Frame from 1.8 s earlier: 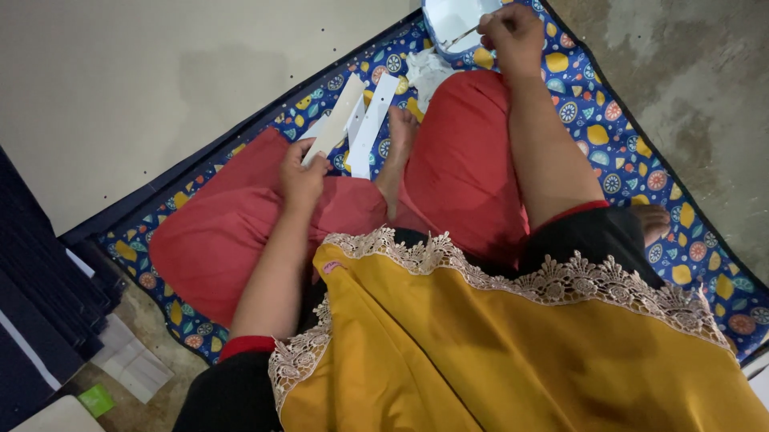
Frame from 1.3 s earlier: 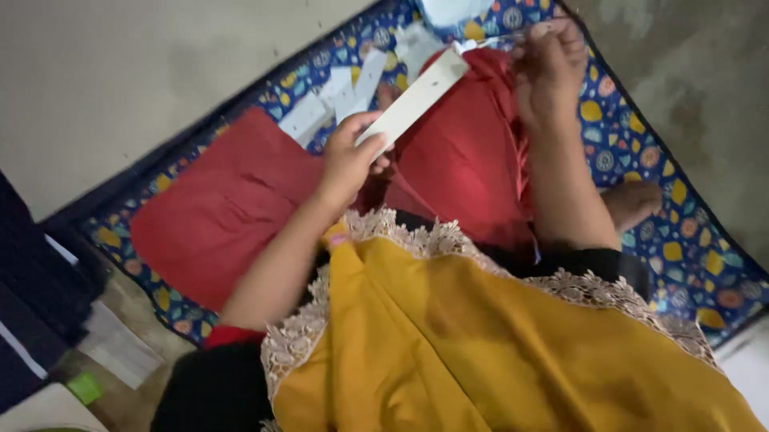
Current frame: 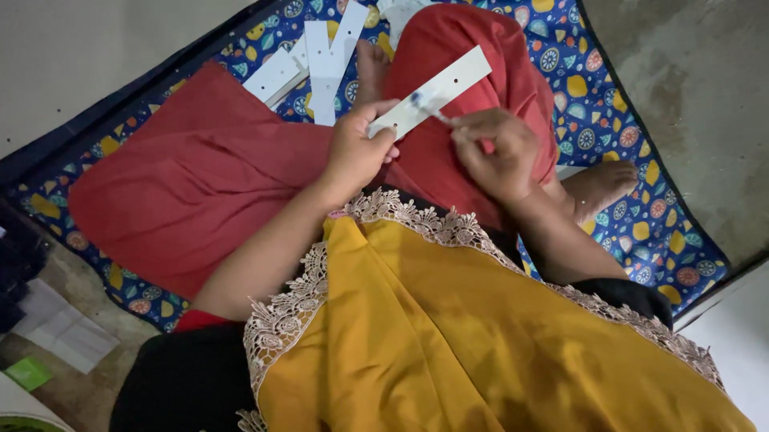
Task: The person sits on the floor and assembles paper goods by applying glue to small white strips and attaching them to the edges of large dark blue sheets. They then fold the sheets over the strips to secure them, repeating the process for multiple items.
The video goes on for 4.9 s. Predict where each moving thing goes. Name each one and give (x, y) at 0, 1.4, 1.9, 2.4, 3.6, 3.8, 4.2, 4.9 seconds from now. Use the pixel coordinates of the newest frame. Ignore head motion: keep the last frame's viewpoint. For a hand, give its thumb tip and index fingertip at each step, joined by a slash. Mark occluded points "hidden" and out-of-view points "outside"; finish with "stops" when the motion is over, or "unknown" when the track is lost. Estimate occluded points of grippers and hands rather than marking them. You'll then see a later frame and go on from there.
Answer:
white paper strip with holes: (428, 96) (427, 99) (425, 98) (427, 102) (213, 1) outside (197, 10) (197, 10)
small glue brush: (437, 114) (425, 123) (455, 118) (439, 114) outside outside outside outside
left hand: (388, 130)/(396, 102) (388, 132)/(396, 104) (385, 132)/(394, 101) (386, 133)/(394, 104) (209, 37)/(188, 16) (191, 40)/(160, 23) (302, 84)/(279, 59) (331, 100)/(315, 79)
right hand: (456, 133)/(463, 136) (442, 140)/(450, 142) (478, 133)/(485, 133) (454, 131)/(460, 133) outside outside outside outside

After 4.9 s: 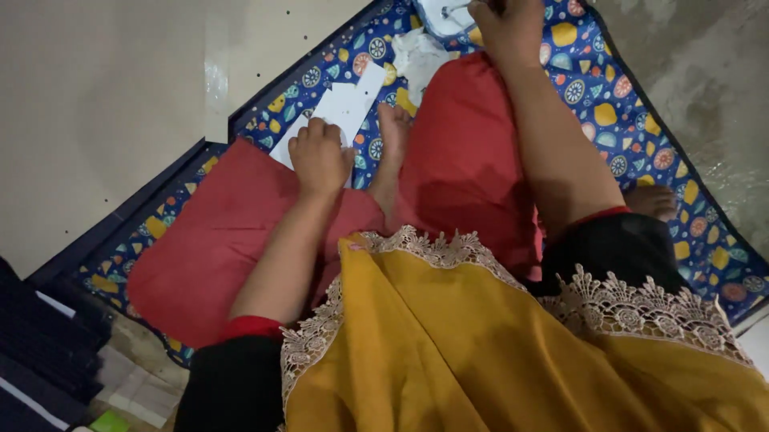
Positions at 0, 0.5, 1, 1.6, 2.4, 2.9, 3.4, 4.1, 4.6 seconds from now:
white paper strip with holes: (356, 110) (327, 96) (402, 116) (421, 143) (468, 161) (462, 172) (456, 171) stops
small glue brush: (463, 7) (458, 6) outside (460, 11) (498, 156) (503, 162) (461, 193) (457, 199) (484, 169)
left hand: (352, 151)/(335, 134) (313, 130)/(313, 119) (377, 159)/(369, 139) (391, 175)/(387, 157) (423, 189)/(425, 167) (420, 194)/(424, 171) (417, 195)/(421, 175) (418, 195)/(422, 177) (412, 195)/(415, 177)
right hand: (476, 3)/(494, 11) outside/(477, 8) outside (492, 0)/(492, 1) (541, 141)/(550, 147) (528, 164)/(539, 171) (489, 196)/(497, 197) (482, 204)/(488, 204) (508, 177)/(516, 179)

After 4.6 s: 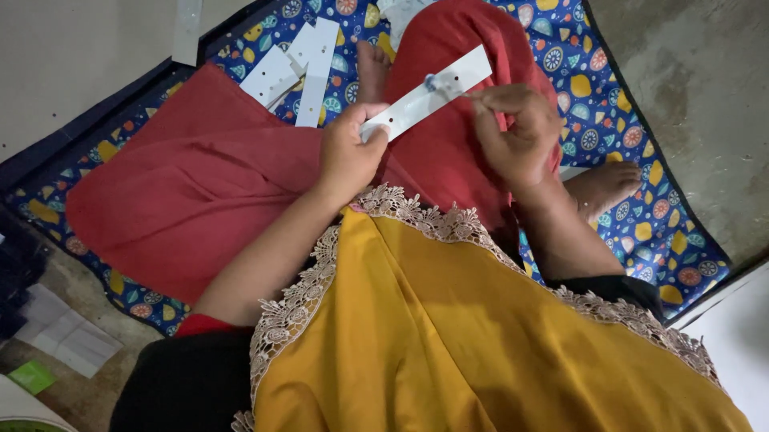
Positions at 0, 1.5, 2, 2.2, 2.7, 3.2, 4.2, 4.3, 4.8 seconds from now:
white paper strip with holes: (425, 96) (422, 82) (419, 77) (424, 85) (410, 72) (349, 32) outside outside outside
small glue brush: (454, 91) (437, 112) (469, 90) (475, 80) (468, 68) outside outside stops
left hand: (382, 127)/(387, 108) (374, 121)/(379, 99) (370, 124)/(375, 99) (375, 127)/(381, 103) (363, 116)/(367, 94) (301, 84)/(307, 70) outside outside (228, 15)/outside
right hand: (476, 102)/(484, 103) (467, 129)/(470, 131) (489, 110)/(498, 114) (493, 94)/(501, 103) (506, 74)/(509, 86) outside outside outside outside

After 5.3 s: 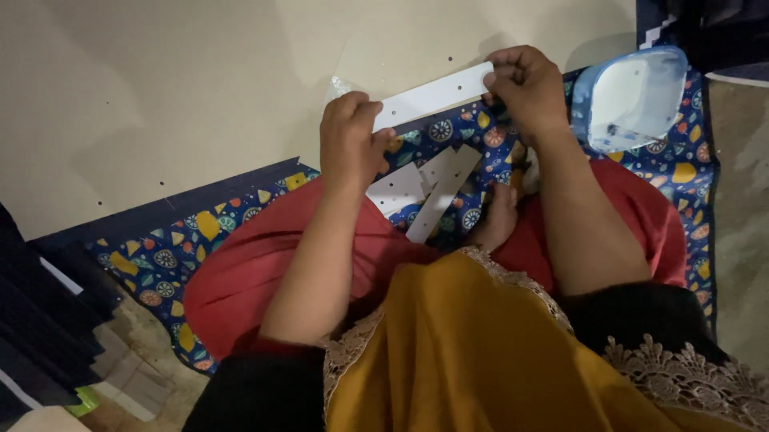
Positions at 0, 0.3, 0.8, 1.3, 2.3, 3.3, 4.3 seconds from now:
left hand: (386, 131)/(378, 106) (373, 125)/(376, 107) (370, 126)/(375, 114) (369, 123)/(376, 112) (373, 121)/(379, 108) (378, 129)/(389, 117) (383, 125)/(389, 120)
right hand: (489, 79)/(490, 62) (486, 79)/(488, 65) (483, 81)/(489, 66) (483, 81)/(489, 65) (486, 88)/(478, 77) (482, 93)/(469, 86) (409, 110)/(418, 90)

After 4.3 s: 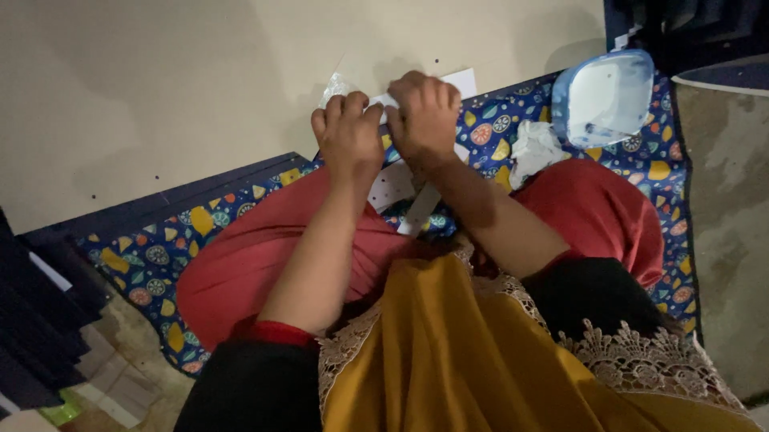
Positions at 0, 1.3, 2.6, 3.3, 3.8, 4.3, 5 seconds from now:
white paper strip with holes: (346, 71) (336, 79) (113, 151) (139, 191) (141, 187) (143, 185) (136, 187)
left hand: (371, 118)/(377, 114) (337, 111)/(275, 66) (98, 239)/(44, 241) (157, 215)/(97, 208) stops
right hand: (396, 104)/(404, 85) (490, 85)/(504, 64) (187, 190)/(164, 159) (179, 192)/(154, 172) (188, 188)/(161, 168) (192, 187)/(164, 166) (187, 186)/(146, 169)

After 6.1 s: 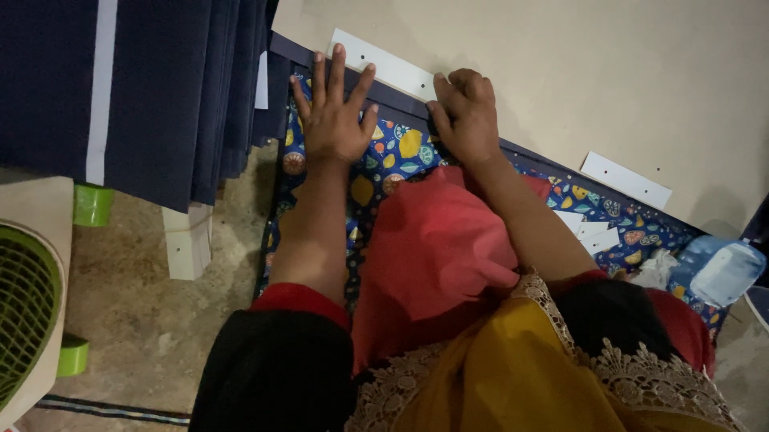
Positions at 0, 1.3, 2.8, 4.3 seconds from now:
white paper strip with holes: (390, 70) (392, 70) (392, 70) outside
white paper strip with holes: (626, 181) (626, 181) (626, 181) (586, 102)
large sheet with beige backing: (565, 72) (565, 72) (565, 72) outside
left hand: (374, 105)/(372, 62) (375, 108)/(374, 65) (373, 107)/(372, 61) (632, 89)/(629, 31)
right hand: (432, 102)/(437, 77) (410, 90)/(406, 67) (449, 104)/(443, 84) (603, 205)/(619, 177)

